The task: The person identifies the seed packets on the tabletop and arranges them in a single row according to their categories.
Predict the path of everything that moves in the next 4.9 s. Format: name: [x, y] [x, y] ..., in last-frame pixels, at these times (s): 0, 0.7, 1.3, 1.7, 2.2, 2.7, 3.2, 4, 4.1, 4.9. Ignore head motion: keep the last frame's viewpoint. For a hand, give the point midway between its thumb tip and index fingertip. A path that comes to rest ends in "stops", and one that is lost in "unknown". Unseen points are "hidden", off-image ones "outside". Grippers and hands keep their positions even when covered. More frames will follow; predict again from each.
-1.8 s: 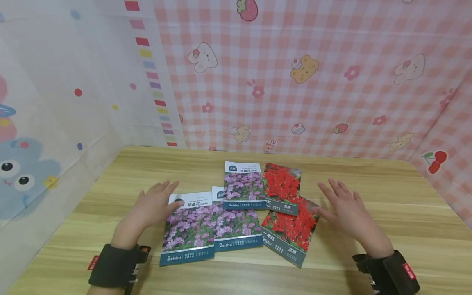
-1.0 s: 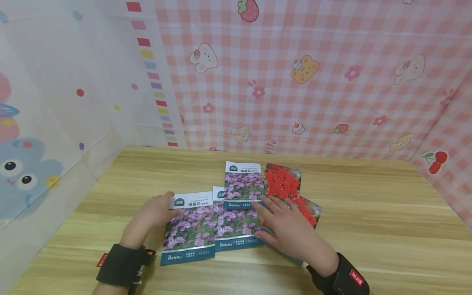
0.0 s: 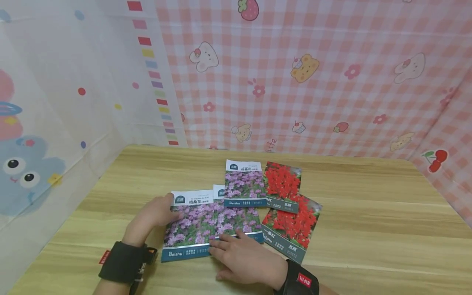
purple flower seed packet: [190, 225] [189, 220] [173, 206] [159, 211] [151, 212] [152, 213] [147, 213] stops
left hand: [179, 204] [176, 204] [156, 193] [141, 196] [137, 195] [166, 197] [168, 203] [183, 197] [187, 197] [221, 218]

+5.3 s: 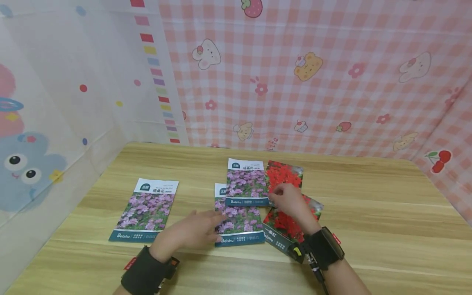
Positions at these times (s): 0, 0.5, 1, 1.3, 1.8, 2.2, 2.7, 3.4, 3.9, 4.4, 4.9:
purple flower seed packet: [246, 182] [246, 182] [246, 182] [246, 182] [246, 182] [247, 183] [250, 181] [250, 172] [245, 171] [238, 176] [233, 176]
right hand: [267, 193] [264, 196] [264, 198] [264, 199] [261, 200] [264, 197] [267, 192] [269, 189] [267, 190] [261, 196] [256, 199]

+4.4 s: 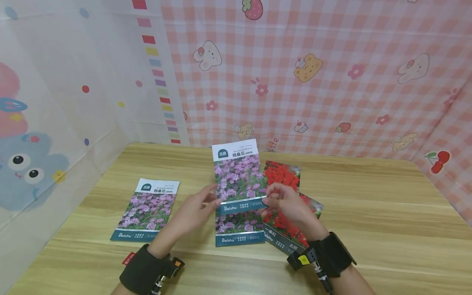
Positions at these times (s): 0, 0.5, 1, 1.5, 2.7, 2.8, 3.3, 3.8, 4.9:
purple flower seed packet: [239, 176] [234, 176] [228, 177] [220, 179] [198, 200] [196, 202] [195, 208] stops
left hand: [219, 190] [212, 184] [207, 184] [199, 184] [179, 202] [177, 206] [174, 212] [175, 214] [193, 216]
right hand: [262, 196] [256, 199] [249, 202] [241, 202] [215, 223] [213, 225] [210, 231] [212, 233] [204, 247]

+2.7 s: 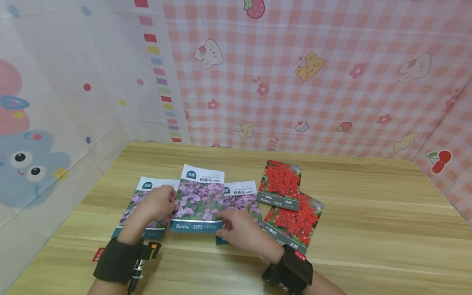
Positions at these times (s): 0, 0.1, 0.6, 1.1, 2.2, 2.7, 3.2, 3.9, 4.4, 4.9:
purple flower seed packet: [199, 198] [197, 201] [196, 207] stops
purple flower seed packet: [240, 207] [240, 207] [240, 207] [240, 207] [240, 207] [240, 207] [240, 207] [243, 211] [260, 208] [283, 207]
red flower seed packet: [280, 184] [280, 184] [280, 184] [280, 184] [280, 184] [280, 184] [280, 184] [280, 184] [296, 182] [312, 180]
red flower seed packet: [294, 225] [294, 225] [294, 225] [294, 225] [294, 225] [294, 225] [294, 225] [294, 225] [306, 219] [323, 217]
left hand: [180, 201] [178, 204] [175, 210] [176, 213] [194, 215] [193, 214] [209, 213] [215, 222] [215, 222] unknown
right hand: [216, 222] [214, 224] [210, 230] [213, 231] [205, 245] [205, 245] [213, 234] [234, 231] [255, 225] [275, 225]

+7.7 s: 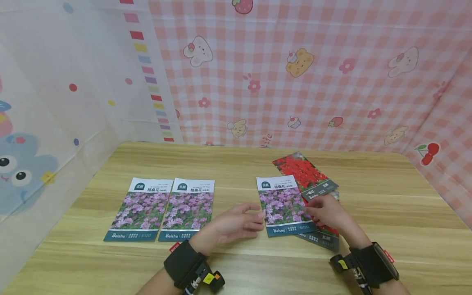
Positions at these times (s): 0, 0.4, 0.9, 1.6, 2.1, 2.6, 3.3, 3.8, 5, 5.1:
purple flower seed packet: [283, 206] [284, 206] [286, 205] [286, 202] [281, 191] [272, 190] [265, 191] [256, 193] [242, 204] [242, 205]
left hand: [259, 209] [260, 209] [261, 211] [257, 207] [250, 201] [245, 197] [238, 197] [232, 198] [221, 202] [220, 203]
right hand: [300, 207] [300, 209] [302, 211] [304, 206] [300, 198] [292, 199] [285, 201] [278, 203] [262, 219] [262, 221]

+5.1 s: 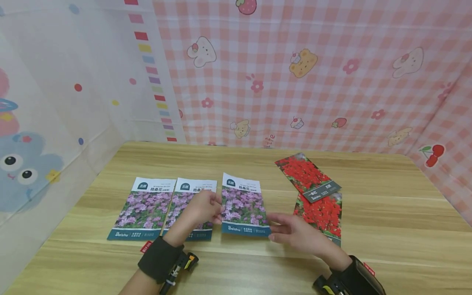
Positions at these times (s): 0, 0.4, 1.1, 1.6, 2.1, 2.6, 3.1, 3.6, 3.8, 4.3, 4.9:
red flower seed packet: [317, 217] [317, 217] [317, 217] [317, 217] [317, 217] [317, 217] [317, 217] [317, 217] [317, 217] [320, 221] [332, 220]
left hand: [223, 203] [221, 203] [218, 204] [220, 207] [221, 210] [230, 208] [244, 215] [265, 226] [273, 229] [288, 233] [296, 231]
right hand: [264, 221] [264, 224] [263, 225] [262, 228] [263, 226] [273, 218] [294, 200] [304, 195] [303, 197] [301, 205] [311, 205]

